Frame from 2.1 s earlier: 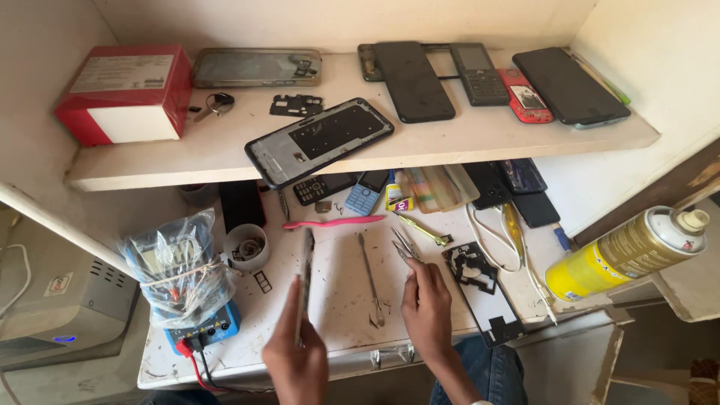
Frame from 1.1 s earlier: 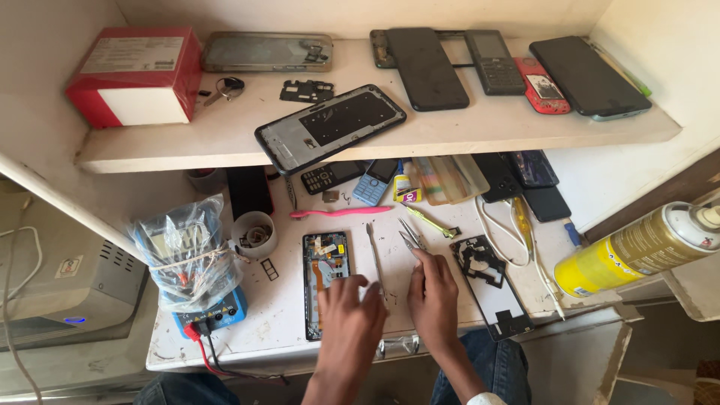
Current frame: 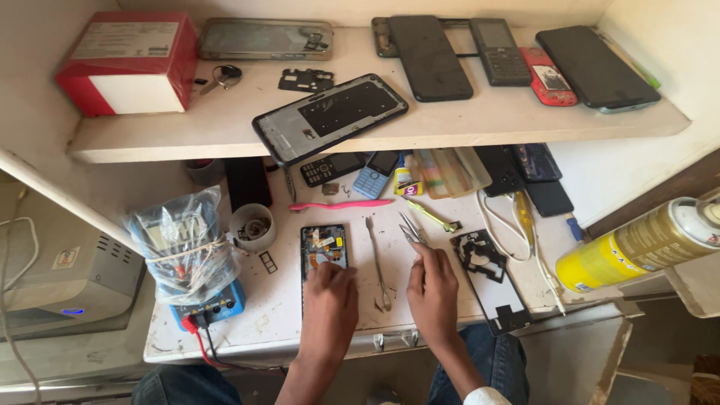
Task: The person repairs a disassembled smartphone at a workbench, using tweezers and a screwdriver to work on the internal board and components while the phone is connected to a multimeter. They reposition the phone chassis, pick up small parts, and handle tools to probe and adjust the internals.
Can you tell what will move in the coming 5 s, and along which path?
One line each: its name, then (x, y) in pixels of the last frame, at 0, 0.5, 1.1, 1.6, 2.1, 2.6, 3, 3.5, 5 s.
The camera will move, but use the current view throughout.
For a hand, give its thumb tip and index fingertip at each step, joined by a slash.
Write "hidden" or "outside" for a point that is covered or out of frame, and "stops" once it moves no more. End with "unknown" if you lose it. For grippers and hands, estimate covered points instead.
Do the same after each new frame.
flat metal pry tool: (377, 261) (377, 261) (377, 261) (377, 261) (377, 261) (377, 261) (377, 261) (377, 261) (395, 240)
left hand: (353, 283)/(354, 274) (371, 298)/(372, 289) (471, 288)/(476, 279) (473, 275)/(483, 268) (302, 289)/(303, 277) (333, 328)/(323, 303) (327, 333)/(325, 312) (324, 333)/(324, 312) (340, 337)/(330, 313)
right hand: (420, 263)/(416, 243) (418, 263)/(415, 243) (415, 271)/(418, 253) (410, 270)/(412, 248) (416, 264)/(413, 241) (416, 259)/(413, 240) (416, 256)/(412, 239) (415, 255)/(412, 236) (396, 254)/(400, 246)

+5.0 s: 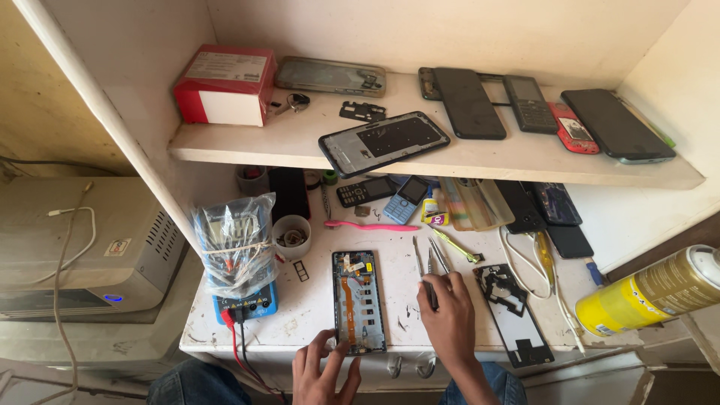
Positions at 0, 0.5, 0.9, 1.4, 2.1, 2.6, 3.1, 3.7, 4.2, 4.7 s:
left hand: (356, 366)/(348, 341) (353, 354)/(344, 343) (351, 338)/(343, 333) (346, 357)/(343, 346) (348, 342)/(348, 329) (346, 363)/(348, 337) (341, 374)/(355, 341) stops

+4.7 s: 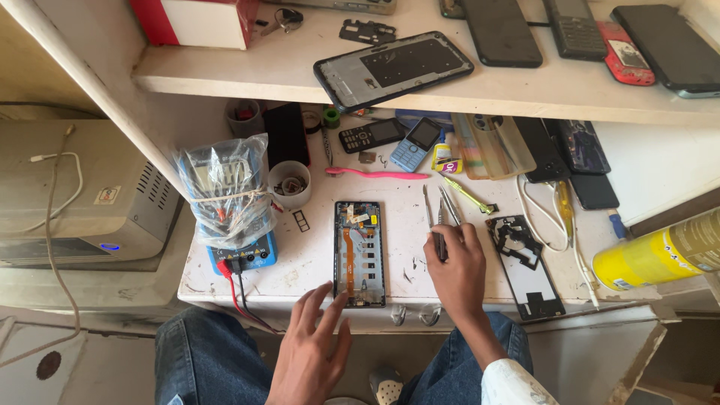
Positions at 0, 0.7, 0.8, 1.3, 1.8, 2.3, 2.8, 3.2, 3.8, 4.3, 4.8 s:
open smartphone chassis with orange flex cable: (359, 253) (359, 253) (359, 253) (357, 254) (356, 255) (354, 256) (354, 258) (354, 259) (347, 262) stops
left hand: (346, 325)/(344, 294) (337, 318)/(325, 298) (334, 317)/(324, 304) (341, 303)/(351, 317) (340, 304)/(348, 321) (330, 303)/(344, 314) (336, 310)/(344, 324) (344, 301)/(357, 316) (343, 306)/(357, 313) (335, 305)/(352, 317) (343, 307)/(353, 317)

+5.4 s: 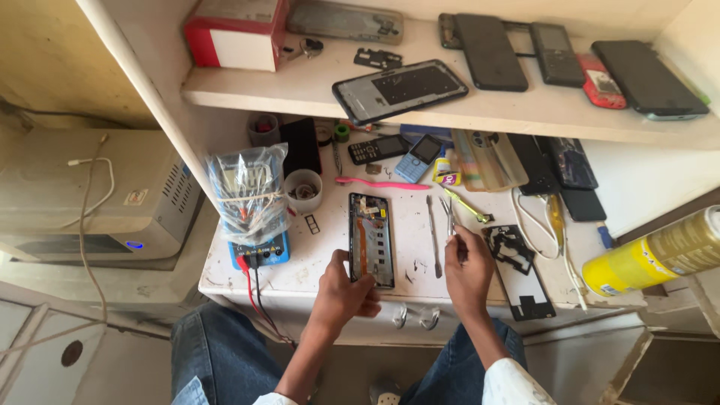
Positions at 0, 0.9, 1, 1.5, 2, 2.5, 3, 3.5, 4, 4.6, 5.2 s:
precision screwdriver: (452, 231) (415, 281) (412, 277) (400, 277) hidden hidden hidden hidden hidden hidden hidden
left hand: (368, 277)/(358, 263) (368, 286)/(348, 232) (369, 286)/(347, 233) (371, 286)/(346, 234) (369, 286)/(347, 233) (370, 286)/(348, 232) (368, 286)/(348, 232) (369, 285)/(349, 232) (370, 285)/(347, 233) (373, 278)/(345, 240) (376, 276)/(344, 241)
right hand: (451, 238)/(456, 228) (407, 286)/(407, 277) (405, 282)/(405, 276) (397, 281)/(402, 280) (395, 286)/(400, 278) (392, 280)/(389, 271) (386, 282)/(390, 280) (382, 265)/(384, 256) (377, 269)/(368, 247) (377, 261)/(387, 256) (392, 249)/(393, 243)

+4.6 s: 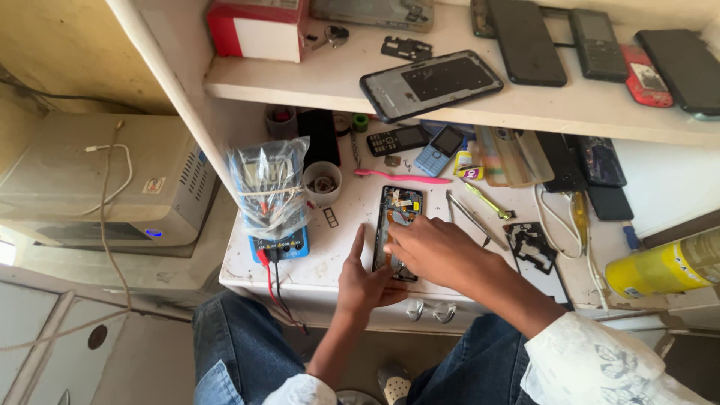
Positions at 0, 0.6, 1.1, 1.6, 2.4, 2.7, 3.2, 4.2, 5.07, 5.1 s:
precision screwdriver: hidden hidden hidden hidden hidden hidden hidden (410, 242) (443, 246) (443, 247)
left hand: (389, 269)/(361, 229) (392, 267)/(360, 230) (394, 266)/(359, 234) (394, 267)/(363, 234) (393, 277)/(398, 263) (393, 278)/(395, 266) (391, 280)/(392, 268) (391, 277)/(393, 267) (394, 275)/(394, 253) (394, 274)/(395, 252)
right hand: (395, 253)/(406, 248) (411, 241)/(411, 235) (397, 238)/(400, 231) (402, 238)/(403, 227) (400, 257)/(402, 248) (400, 236)/(404, 231) (402, 247)/(400, 241) (405, 247)/(407, 236) (454, 228)/(458, 223) (455, 230)/(460, 224)

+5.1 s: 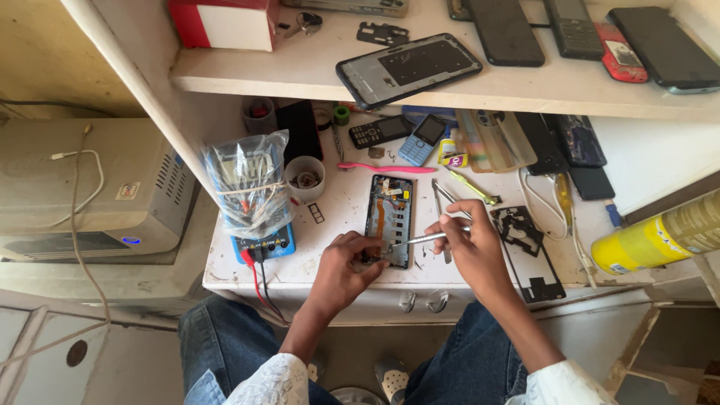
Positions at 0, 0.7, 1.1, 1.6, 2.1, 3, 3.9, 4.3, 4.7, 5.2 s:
precision screwdriver: (430, 236) (421, 248) (429, 245) (444, 260) (440, 259) stops
left hand: (383, 267)/(382, 245) (383, 263)/(381, 249) (374, 255)/(376, 249) (333, 251)/(332, 242) (330, 253)/(331, 244) (386, 305)/(368, 267) (385, 310)/(372, 263) (388, 307)/(372, 263) (388, 308)/(378, 264) (382, 277)/(381, 276)
right hand: (441, 219)/(445, 213) (435, 230)/(437, 225) (446, 229)/(446, 225) (457, 250)/(456, 244) stops

